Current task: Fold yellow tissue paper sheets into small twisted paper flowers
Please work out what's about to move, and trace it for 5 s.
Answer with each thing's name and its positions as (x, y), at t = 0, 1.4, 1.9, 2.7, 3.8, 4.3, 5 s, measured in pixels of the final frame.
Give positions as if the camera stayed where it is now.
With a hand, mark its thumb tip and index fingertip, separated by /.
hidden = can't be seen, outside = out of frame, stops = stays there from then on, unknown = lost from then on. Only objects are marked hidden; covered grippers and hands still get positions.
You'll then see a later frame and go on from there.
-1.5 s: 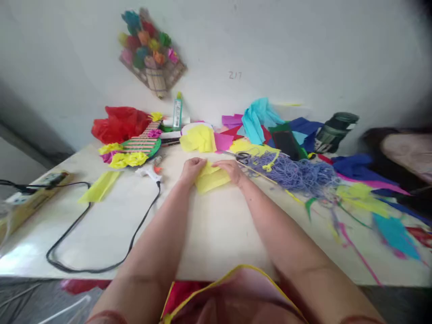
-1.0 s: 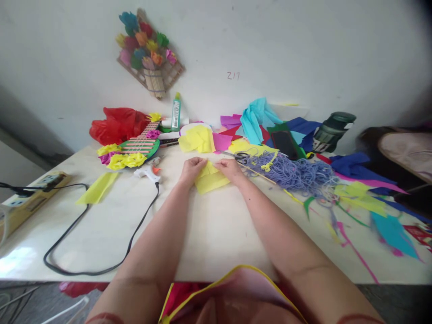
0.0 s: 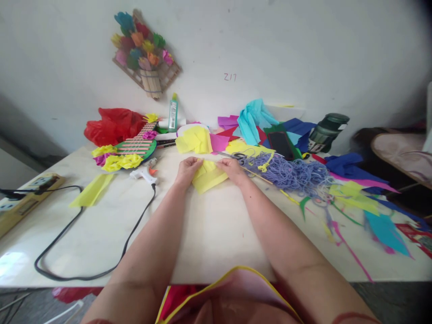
yellow tissue paper sheet: (209, 176) (209, 182) (209, 180) (209, 182) (211, 170) stops
left hand: (204, 160)/(201, 165) (209, 168)/(204, 170) (206, 163)/(206, 169) (208, 167)/(204, 171) (202, 157)/(200, 163) stops

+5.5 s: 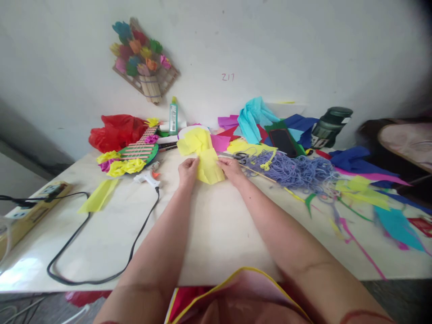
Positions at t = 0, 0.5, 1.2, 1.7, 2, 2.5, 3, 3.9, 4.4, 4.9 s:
yellow tissue paper sheet: (211, 168) (210, 169) (209, 171) (210, 172) (210, 174) (209, 175) (209, 175) (210, 176) (212, 177) (212, 180)
left hand: (200, 158)/(200, 164) (201, 160)/(201, 163) (199, 161)/(198, 165) (200, 162)/(200, 164) (200, 162)/(200, 165) (200, 162)/(199, 165) (200, 162)/(199, 165) (203, 161)/(201, 165) (208, 164)/(207, 166) (209, 165)/(205, 168)
right hand: (215, 162)/(213, 161) (216, 163)/(212, 162) (214, 163)/(211, 159) (214, 164)/(210, 160) (215, 164)/(211, 160) (216, 167)/(211, 164) (211, 166)/(210, 166) (210, 167)/(209, 157) (212, 163)/(212, 168) (211, 166)/(212, 171)

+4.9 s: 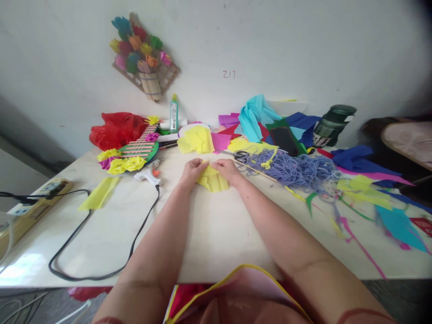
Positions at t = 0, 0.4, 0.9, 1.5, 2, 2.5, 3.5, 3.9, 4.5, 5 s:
yellow tissue paper sheet: (213, 178) (211, 177) (210, 177) (211, 175) (210, 174) (204, 163) (209, 165) (210, 165) (213, 168) (215, 169)
left hand: (210, 163)/(205, 167) (207, 161)/(204, 165) (206, 160)/(203, 166) (208, 162)/(205, 165) (208, 162)/(205, 165) (193, 154)/(192, 157) (204, 160)/(200, 163) (205, 162)/(202, 162) (206, 163)/(203, 164) (207, 164)/(204, 165)
right hand: (211, 164)/(213, 169) (212, 165)/(212, 168) (211, 165)/(212, 169) (211, 164)/(213, 168) (214, 161)/(218, 167) (209, 163)/(211, 164) (214, 165)/(214, 162) (213, 166)/(214, 164) (217, 164)/(220, 166) (220, 161)/(219, 161)

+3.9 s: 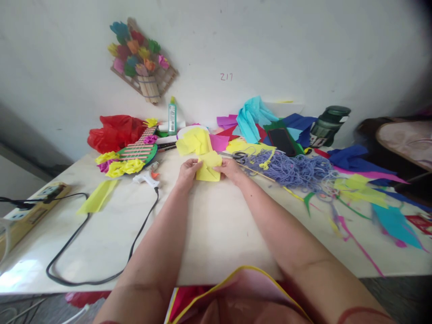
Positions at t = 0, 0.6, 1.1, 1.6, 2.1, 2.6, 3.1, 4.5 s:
right hand: (212, 168)/(213, 166) (216, 165)/(219, 168) (219, 163)/(218, 162) (219, 164)/(218, 162) (219, 163)/(218, 163) (220, 163)/(217, 160) (221, 163)/(218, 159) (215, 165)/(214, 157)

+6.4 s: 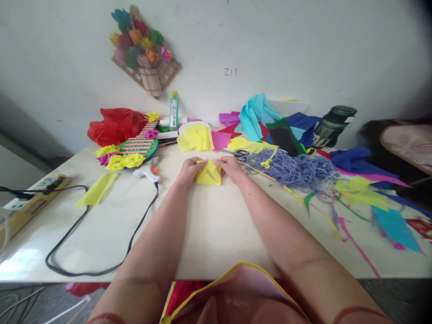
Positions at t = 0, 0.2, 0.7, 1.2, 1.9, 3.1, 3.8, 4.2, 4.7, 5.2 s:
left hand: (207, 162)/(205, 164) (208, 162)/(206, 164) (209, 163)/(206, 165) (209, 163)/(206, 166) (208, 162)/(203, 168) (203, 158)/(203, 150) (208, 166)/(209, 159) (207, 165)/(208, 159) (207, 166)/(208, 161) (207, 165)/(203, 149)

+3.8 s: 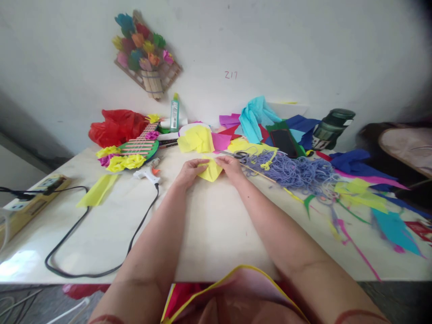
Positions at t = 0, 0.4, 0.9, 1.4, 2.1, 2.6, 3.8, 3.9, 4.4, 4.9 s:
left hand: (208, 168)/(209, 160) (207, 167)/(208, 161) (208, 168)/(209, 162) (208, 167)/(203, 151) (209, 168)/(203, 151) (210, 169)/(204, 151) (209, 167)/(206, 154) (209, 167)/(208, 158) (208, 167)/(205, 167) (208, 168)/(204, 169)
right hand: (215, 160)/(214, 160) (212, 167)/(210, 161) stops

